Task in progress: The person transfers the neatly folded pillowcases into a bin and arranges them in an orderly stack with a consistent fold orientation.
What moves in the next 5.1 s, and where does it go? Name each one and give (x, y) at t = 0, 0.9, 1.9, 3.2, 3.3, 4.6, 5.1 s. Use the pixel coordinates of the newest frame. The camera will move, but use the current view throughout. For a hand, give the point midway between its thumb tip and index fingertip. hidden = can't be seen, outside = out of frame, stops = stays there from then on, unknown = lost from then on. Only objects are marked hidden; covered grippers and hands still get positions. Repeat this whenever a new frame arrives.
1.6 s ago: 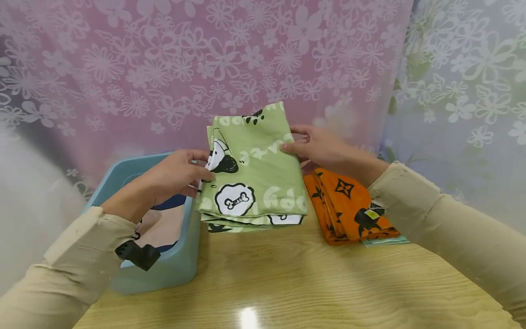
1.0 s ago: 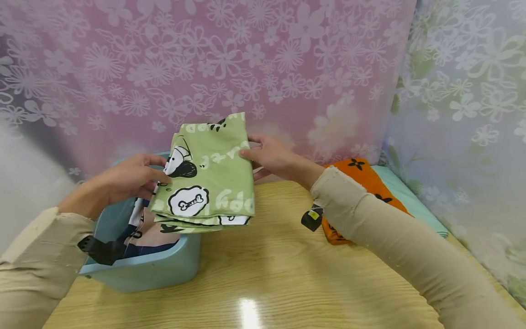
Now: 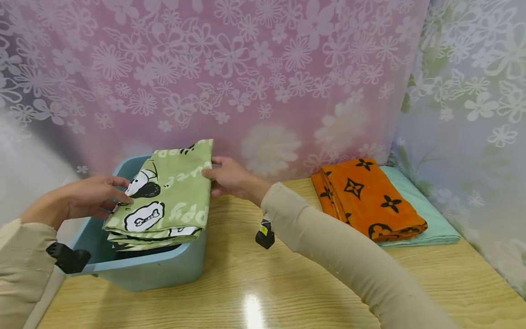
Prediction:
green cartoon dog pillowcase: (166, 196) (151, 203) (162, 221) stops
left hand: (142, 191) (131, 207) (137, 199) (220, 179) (230, 184) (299, 214) (314, 221)
right hand: (209, 166) (191, 172) (182, 181) (252, 176) (263, 177) (347, 182) (371, 183)

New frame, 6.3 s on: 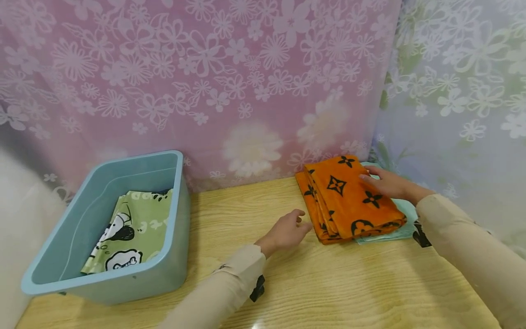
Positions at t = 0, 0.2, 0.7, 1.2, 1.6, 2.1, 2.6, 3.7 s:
orange pillowcase with black motifs: (348, 197) (348, 197) (347, 196) (345, 199) (345, 199) (342, 199) (326, 194) (266, 185)
left hand: (315, 218) (315, 213) (327, 217) (336, 217) (335, 215) (328, 216) (304, 203) (238, 187)
right hand: (366, 172) (368, 170) (370, 179) (367, 186) (365, 189) (368, 180) (358, 172) (310, 156)

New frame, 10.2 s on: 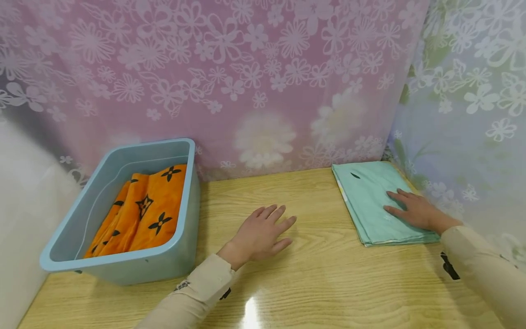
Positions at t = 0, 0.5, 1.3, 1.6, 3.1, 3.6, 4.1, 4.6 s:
mint green pillowcase: (379, 202) (367, 213) (309, 249) (295, 254) stops
left hand: (299, 229) (286, 232) (261, 236) (254, 237) (249, 259) (252, 255) (258, 246) (270, 241)
right hand: (390, 201) (375, 210) (321, 243) (305, 249) (326, 201) (324, 219) (323, 226) (324, 227)

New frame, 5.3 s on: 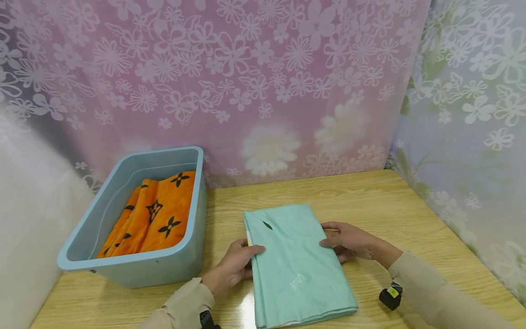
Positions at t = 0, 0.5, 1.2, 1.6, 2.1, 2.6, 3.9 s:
mint green pillowcase: (293, 261) (292, 262) (293, 233) (284, 217) (259, 202) (226, 183) (150, 196)
left hand: (268, 244) (263, 242) (260, 211) (249, 191) (222, 174) (191, 158) (130, 170)
right hand: (324, 233) (322, 236) (327, 202) (317, 186) (298, 170) (268, 154) (199, 168)

